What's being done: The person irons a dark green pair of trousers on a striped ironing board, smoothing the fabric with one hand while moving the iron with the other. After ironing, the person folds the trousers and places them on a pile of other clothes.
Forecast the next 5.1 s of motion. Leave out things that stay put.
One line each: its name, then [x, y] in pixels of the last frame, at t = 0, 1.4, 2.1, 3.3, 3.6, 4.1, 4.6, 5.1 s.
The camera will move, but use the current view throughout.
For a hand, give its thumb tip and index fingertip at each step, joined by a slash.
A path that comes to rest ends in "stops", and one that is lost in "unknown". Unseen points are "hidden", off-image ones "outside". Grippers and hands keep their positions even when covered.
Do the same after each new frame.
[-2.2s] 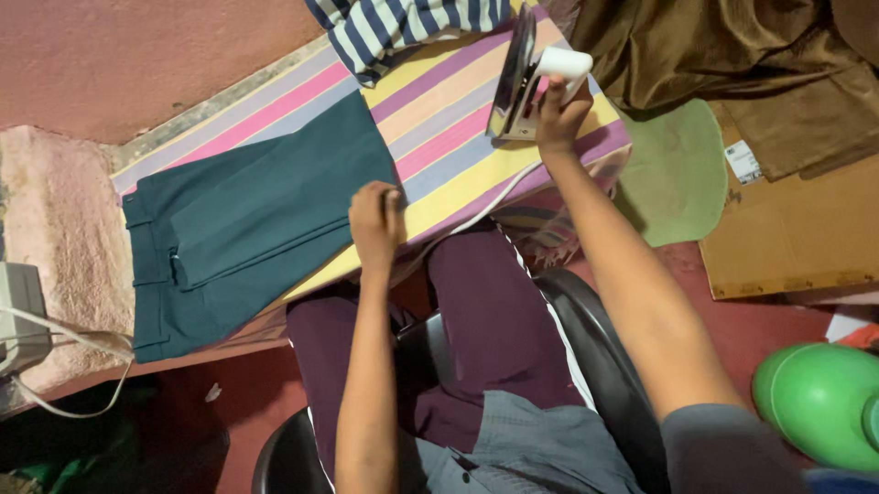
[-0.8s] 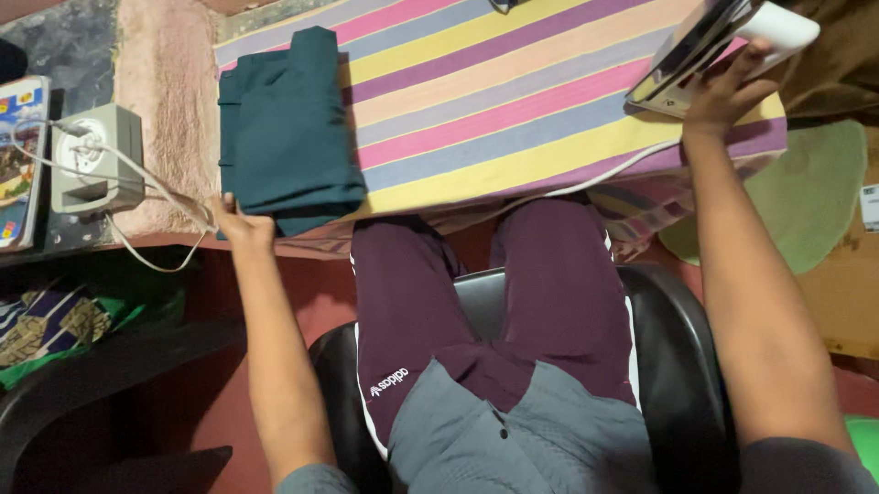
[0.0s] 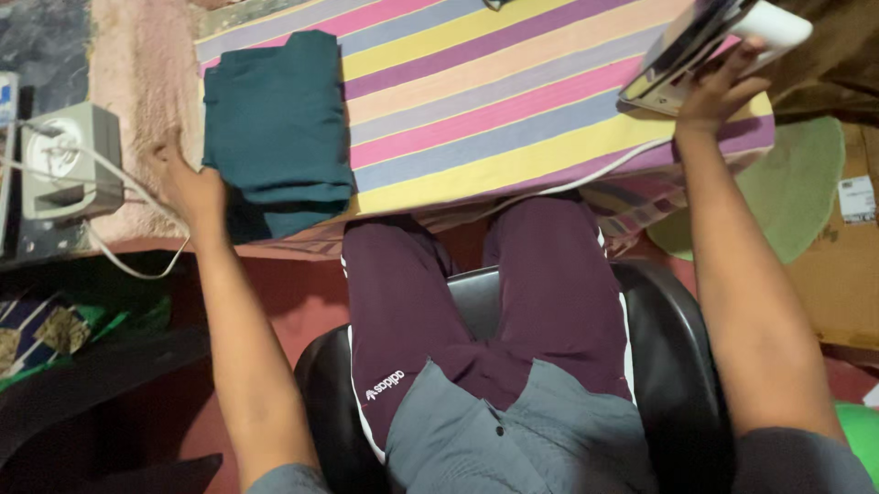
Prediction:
dark green trousers: [275, 130] [269, 120] [269, 125] [305, 127] [321, 126] [310, 134] [433, 103] [445, 104]
left hand: [201, 170]/[174, 125] [294, 161]/[299, 154] [295, 163]/[306, 178] [400, 149]/[388, 161] [434, 145]/[402, 162] [388, 84]/[362, 44] [527, 56]/[508, 12] [409, 129]/[390, 90]
right hand: [755, 49]/[763, 51] [744, 45]/[745, 49] [748, 48]/[754, 46] [745, 38]/[759, 38] [749, 39]/[742, 49] [746, 36]/[743, 40] [762, 41]/[766, 40] [764, 35]/[768, 31]

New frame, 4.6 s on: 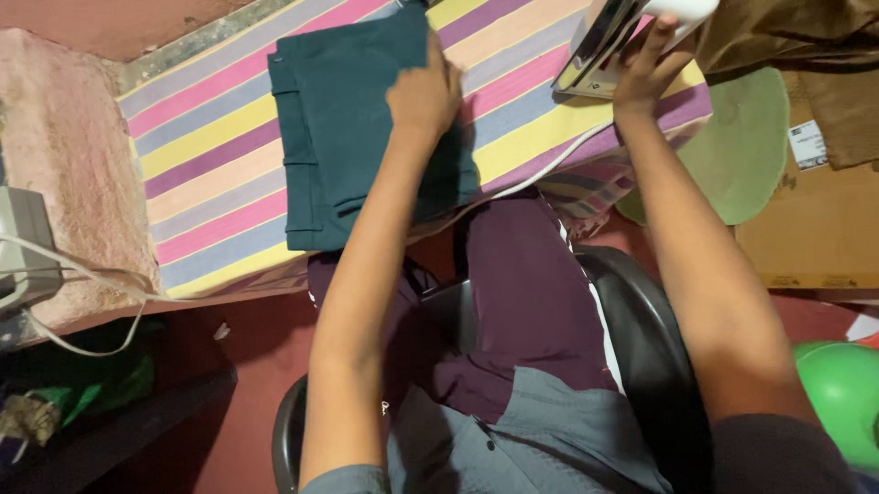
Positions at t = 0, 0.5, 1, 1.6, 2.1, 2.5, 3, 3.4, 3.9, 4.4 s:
dark green trousers: [364, 130] [374, 130] [372, 138] [336, 141] [319, 136] [320, 142] [324, 136] [327, 140] [329, 130] [330, 132]
white clothes iron: [621, 44] [620, 45] [547, 23] [421, 174] [422, 78] [432, 52] [437, 76] [424, 112] [422, 160] [420, 150]
left hand: [448, 71]/[421, 31] [342, 161]/[316, 125] [328, 159]/[313, 149] [306, 170]/[295, 171] [303, 166]/[297, 178] [302, 167]/[301, 178] [307, 163]/[304, 174] stops
right hand: [665, 27]/[670, 24] [664, 23]/[670, 17] [560, 4]/[568, 11] [398, 153]/[415, 140] [395, 28]/[417, 33] outside/[426, 0] [410, 31]/[438, 25] [398, 74]/[431, 57] [398, 128]/[434, 112] [393, 118]/[420, 98]

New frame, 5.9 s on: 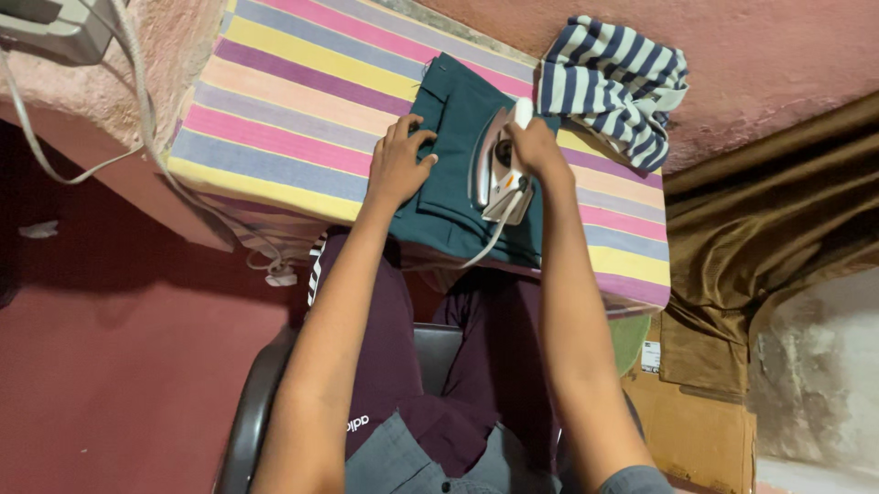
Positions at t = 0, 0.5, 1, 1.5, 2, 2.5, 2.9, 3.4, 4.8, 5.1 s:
dark green trousers: [460, 162] [475, 148] [498, 144] [494, 162] [493, 163] [490, 160] [492, 162] [503, 171] stops
white clothes iron: [503, 162] [484, 220] [470, 205] [466, 164] [464, 138] [459, 152] [462, 164] [465, 168] [457, 155] [453, 156]
left hand: [435, 160]/[433, 139] [432, 153]/[425, 152] [427, 147]/[424, 148] [428, 127]/[422, 156] [428, 127]/[424, 155] [429, 125]/[424, 155] [429, 125]/[423, 155] [392, 122]/[400, 113] [454, 197]/[434, 197] [373, 199]/[355, 207]
right hand: [510, 123]/[525, 132] [491, 193]/[506, 193] [474, 175]/[480, 175] [469, 130]/[474, 138] [468, 103]/[472, 114] [464, 118]/[480, 124] [465, 131]/[484, 135] [466, 133]/[477, 136] [460, 116]/[466, 121] [459, 117]/[469, 119]

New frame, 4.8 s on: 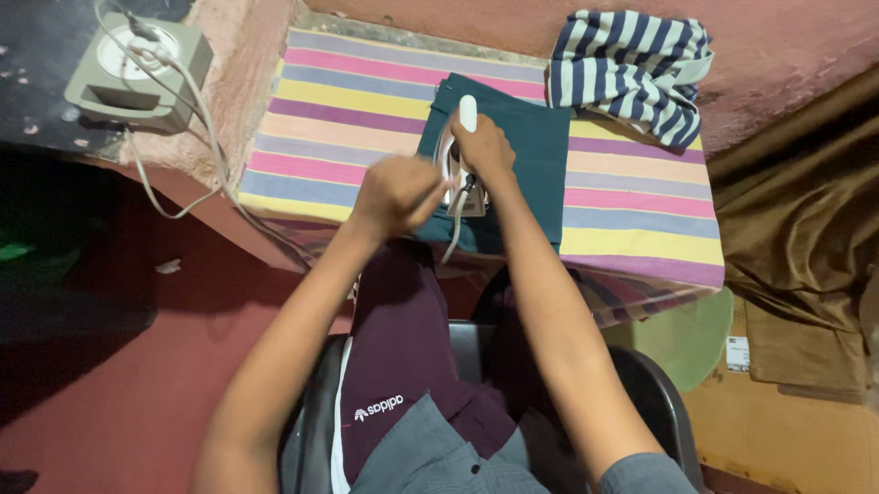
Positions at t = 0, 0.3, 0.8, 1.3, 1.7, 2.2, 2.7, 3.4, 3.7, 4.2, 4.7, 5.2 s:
white clothes iron: [461, 158] [459, 159] [454, 132] [446, 131] [442, 149] [445, 155] [440, 200] [475, 220] [646, 134] [693, 187] [691, 201] [684, 207]
left hand: [442, 187]/[425, 191] [382, 203]/[369, 213] [388, 207]/[385, 198] [383, 199]/[387, 194] [378, 198]/[382, 179] [395, 212]/[383, 178] [382, 201]/[386, 197] stops
right hand: [455, 122]/[467, 126] [455, 123]/[470, 125] [453, 92]/[467, 97] [446, 89]/[460, 94] [442, 110]/[456, 115] [454, 121]/[458, 127] [444, 165]/[455, 167] [480, 197]/[487, 188] [651, 132]/[661, 131] [686, 204]/[712, 203] [679, 216]/[704, 215] [668, 225]/[692, 229]

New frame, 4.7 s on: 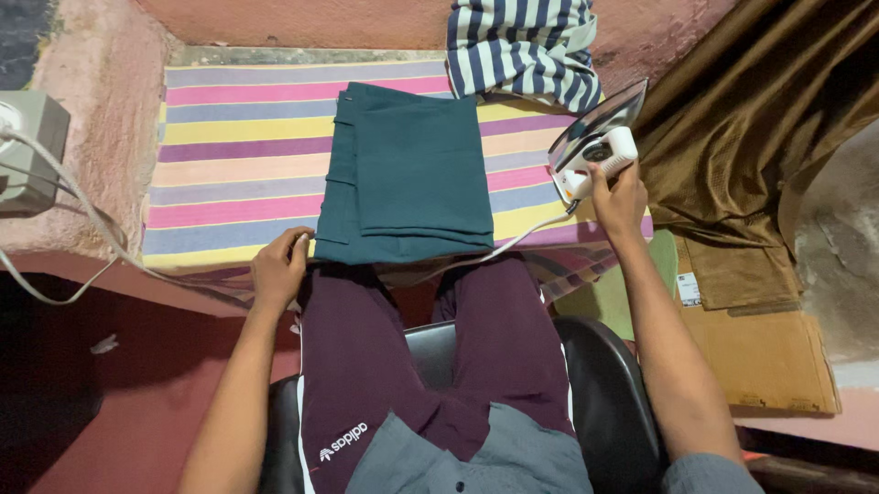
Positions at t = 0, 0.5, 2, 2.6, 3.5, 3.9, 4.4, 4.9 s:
dark green trousers: [407, 174] [407, 174] [412, 176] [380, 168] [365, 156] [370, 168] stops
left hand: [304, 236]/[309, 230] [305, 235]/[310, 228] [308, 229]/[314, 227] [312, 229]/[316, 231] [371, 209]/[354, 184] [413, 164]/[368, 138] [421, 182]/[370, 144] [400, 175]/[370, 144]
right hand: [591, 165]/[614, 158] [586, 176]/[610, 173] [483, 202]/[503, 182] [400, 171]/[419, 126] [356, 209]/[349, 179] [417, 207]/[417, 188] [421, 205]/[419, 194] [432, 197]/[429, 179]

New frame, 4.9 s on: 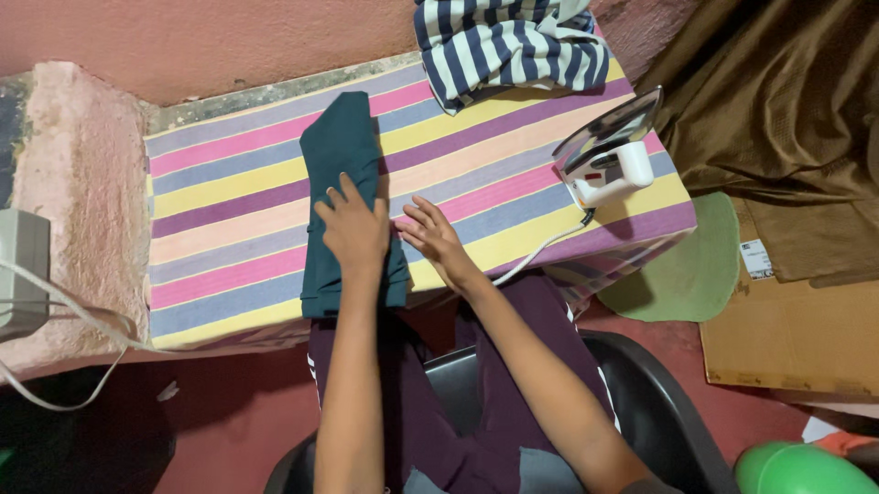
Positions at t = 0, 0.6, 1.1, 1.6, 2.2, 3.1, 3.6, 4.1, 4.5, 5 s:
dark green trousers: [349, 199] [395, 213] [402, 211] [400, 209] [403, 202] [527, 20] [530, 31] [525, 39] stops
left hand: [380, 204]/[341, 176] [440, 238]/[433, 190] [437, 250]/[427, 215] [424, 252]/[396, 221] [415, 250]/[412, 231] [464, 257]/[459, 263] [466, 256]/[461, 263] [467, 260]/[461, 267] [465, 259]/[461, 269] [493, 124]/[498, 91]
right hand: [417, 224]/[415, 197] [441, 209]/[418, 210] [431, 215]/[420, 214] [437, 212]/[416, 208] [439, 192]/[417, 190] outside [541, 27]/[550, 50] [475, 41]/[509, 13] [486, 49]/[503, 32] [524, 121]/[539, 108]

